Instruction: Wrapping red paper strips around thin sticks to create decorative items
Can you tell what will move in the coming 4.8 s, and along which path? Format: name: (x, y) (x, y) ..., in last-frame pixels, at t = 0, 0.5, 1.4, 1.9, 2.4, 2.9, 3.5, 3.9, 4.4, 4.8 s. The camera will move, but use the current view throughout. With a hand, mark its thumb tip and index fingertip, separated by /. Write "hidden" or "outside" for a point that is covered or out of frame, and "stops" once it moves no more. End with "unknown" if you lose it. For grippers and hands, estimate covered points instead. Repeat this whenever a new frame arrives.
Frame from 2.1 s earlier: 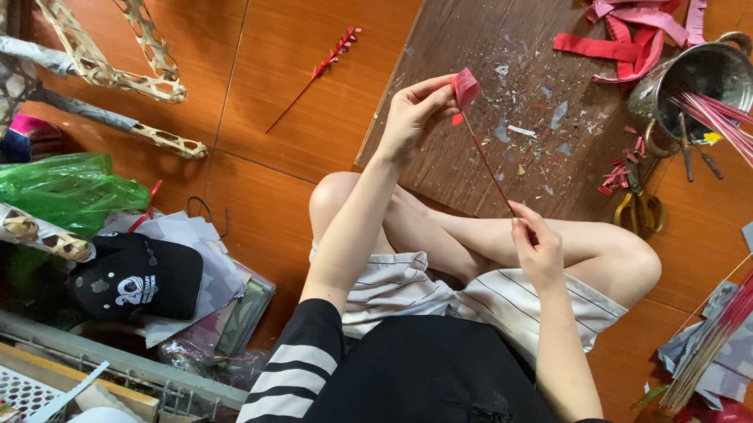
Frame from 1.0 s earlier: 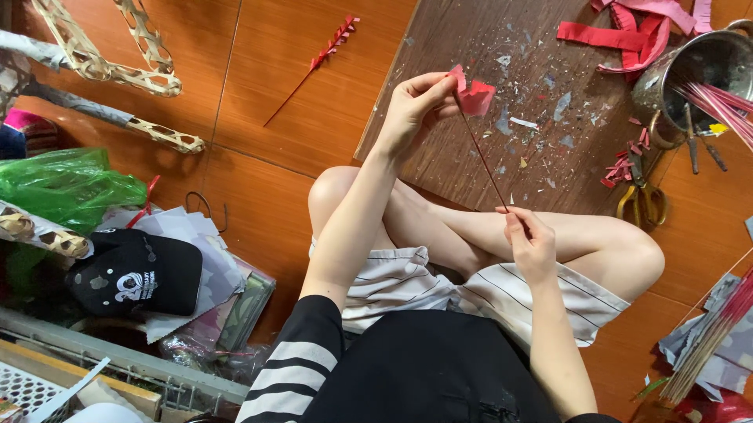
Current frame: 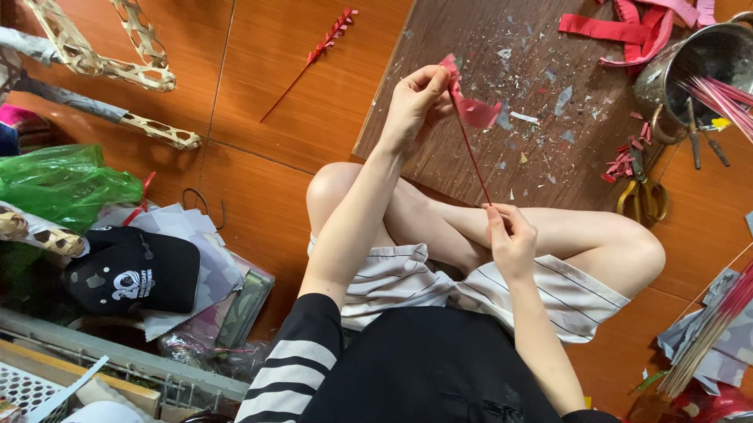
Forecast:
thin red stick with fringed red paper wrapping: (467, 141) (468, 139) (468, 128) (469, 123) (472, 111) (475, 112) (466, 97) (473, 97) stops
left hand: (444, 73)/(451, 81) (438, 74)/(466, 86) (465, 89)/(472, 91) (463, 87)/(471, 103) (466, 91)/(465, 111) (470, 98)/(484, 103) (462, 93)/(473, 95) (473, 100)/(482, 98) (478, 102)/(480, 100) (482, 105)/(481, 102)
right hand: (491, 210)/(484, 210) (484, 210)/(473, 216) (478, 210)/(473, 212) (476, 205)/(467, 211) (477, 202)/(464, 209) (478, 206)/(464, 216) (473, 194)/(459, 198) (481, 190)/(472, 199) (483, 181)/(469, 180) (491, 179)/(471, 181)

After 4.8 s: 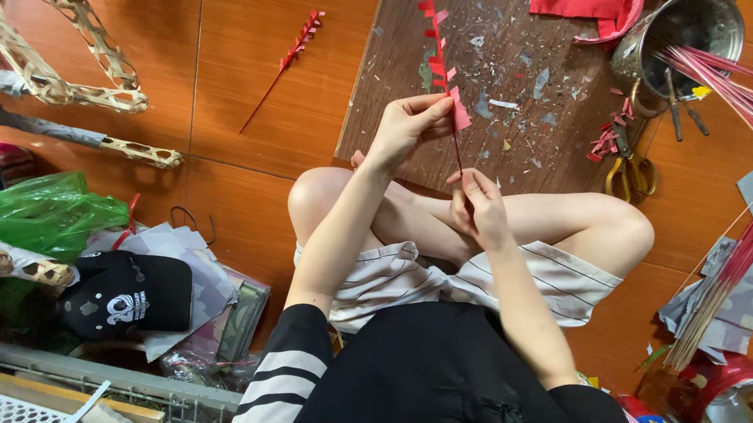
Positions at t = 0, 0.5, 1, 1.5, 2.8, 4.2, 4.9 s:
thin red stick with fringed red paper wrapping: (447, 89) (447, 93) (455, 90) (455, 95) (453, 91) (429, 80) (429, 78)
plain bamboo stick: hidden hidden outside outside (670, 79) (491, 142) (492, 138)
left hand: (451, 100)/(452, 97) (449, 101)/(454, 99) (458, 100)/(464, 103) (458, 101)/(462, 105) (458, 95)/(464, 99) (433, 81)/(435, 83) (431, 79)/(433, 81)
right hand: (470, 173)/(450, 177) (686, 115)/(699, 108) (712, 120)/(717, 108) (722, 107)/(726, 109) (686, 117)/(675, 110) (542, 192)/(531, 176) (544, 185)/(534, 172)

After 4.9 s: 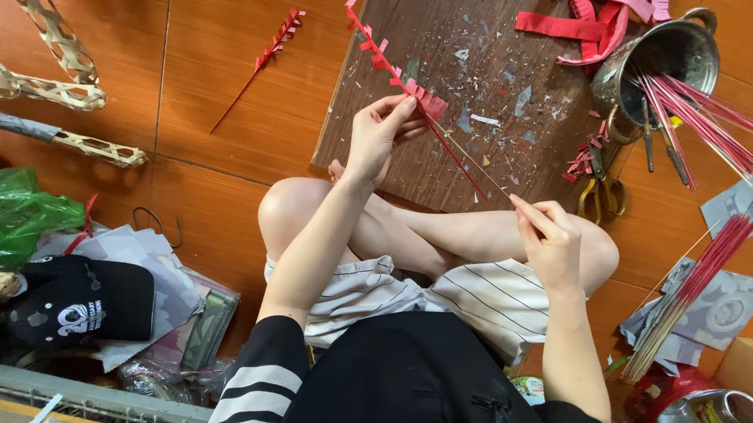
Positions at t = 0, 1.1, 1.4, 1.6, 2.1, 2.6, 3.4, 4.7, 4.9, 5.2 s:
thin red stick with fringed red paper wrapping: (412, 96) (410, 96) (408, 97) (408, 97) (407, 97) (407, 99) (412, 93) (398, 68) (410, 69) (432, 76)
plain bamboo stick: (473, 162) (474, 164) (475, 163) (474, 163) (474, 160) (673, 109) (622, 129) stops
left hand: (414, 98)/(417, 99) (411, 96)/(414, 97) (408, 95)/(411, 95) (406, 94)/(409, 94) (406, 94)/(410, 93) (409, 102)/(412, 103) (415, 99)/(415, 102) (421, 112)/(424, 109) (426, 118)/(429, 115) (439, 134)/(442, 129)
right hand: (522, 211)/(513, 198) (521, 213)/(512, 199) (523, 211)/(516, 197) (522, 210)/(517, 199) (522, 207)/(516, 197) (654, 176)/(657, 157) (552, 137)/(539, 134) (444, 150)/(437, 143) (442, 161)/(434, 156) (450, 177)/(433, 178)

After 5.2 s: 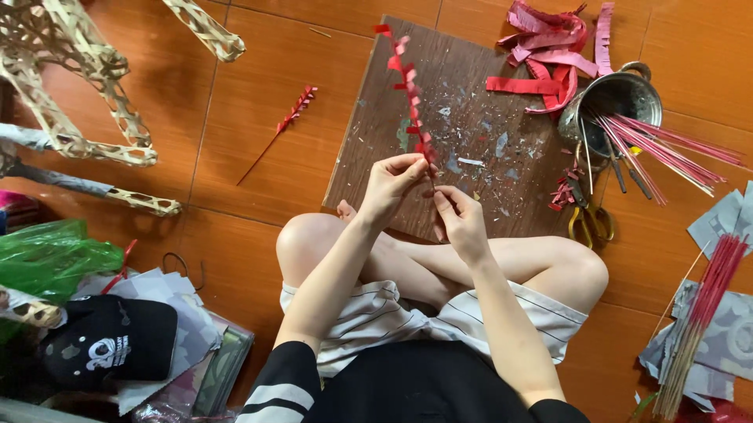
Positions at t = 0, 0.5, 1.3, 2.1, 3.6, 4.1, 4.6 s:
thin red stick with fringed red paper wrapping: (415, 118) (403, 122) (423, 110) (406, 102) (290, 125) stops
left hand: (425, 160)/(428, 157) (415, 159)/(419, 161) (433, 149)/(439, 148) (400, 138)/(409, 136) (406, 110)/(408, 78) (374, 135)/(380, 118) (432, 205)/(410, 204)
right hand: (438, 194)/(424, 197) (420, 201)/(419, 200) (442, 193)/(442, 189) (422, 188)/(413, 191) unknown

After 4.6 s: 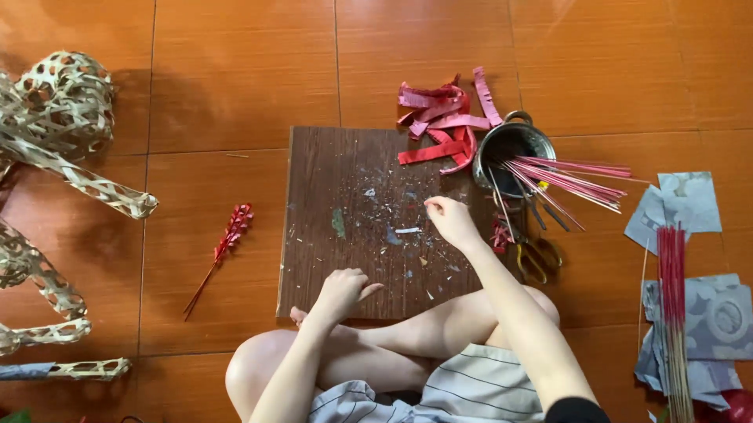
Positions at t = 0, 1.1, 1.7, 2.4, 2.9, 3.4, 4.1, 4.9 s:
red and pink fringed paper strip: (468, 159) (468, 159) (463, 150) (463, 141) (464, 135) (462, 139) (449, 138) (351, 250)
left hand: (379, 288)/(359, 292) (379, 272)/(374, 261) (382, 277)/(377, 266) (351, 305)/(356, 287) unknown
right hand: (428, 208)/(424, 203) (450, 175)/(451, 167) (444, 167)/(445, 156) (446, 150)/(448, 151) (450, 144)/(450, 143) (452, 143)/(457, 141) (441, 146)/(445, 146) (369, 289)/(361, 277)

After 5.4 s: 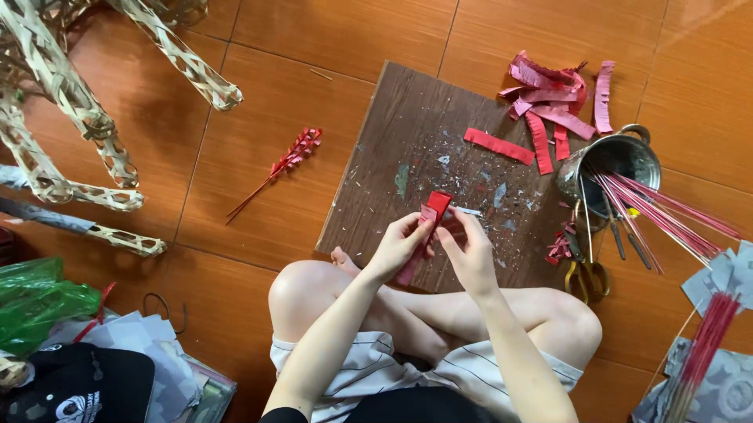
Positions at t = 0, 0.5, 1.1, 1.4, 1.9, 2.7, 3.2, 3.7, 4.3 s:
red and pink fringed paper strip: (425, 233) (430, 250) (429, 248) (429, 249) (427, 251) (435, 236) (443, 224) (444, 223) (439, 227)
left hand: (432, 221)/(439, 224) (422, 232)/(419, 225) (431, 250)/(431, 236) (432, 251)/(432, 239) (426, 246)/(428, 237) (410, 229)/(412, 226) (388, 218)/(392, 215) (409, 229)/(413, 213) (427, 240)/(421, 230)
right hand: (441, 227)/(445, 211) (442, 232)/(449, 236) (431, 254)/(437, 243) (425, 256)/(432, 246) (427, 259)/(434, 251) (453, 234)/(456, 231) (480, 225)/(476, 221) (470, 229)/(467, 226) (458, 237)/(455, 233)

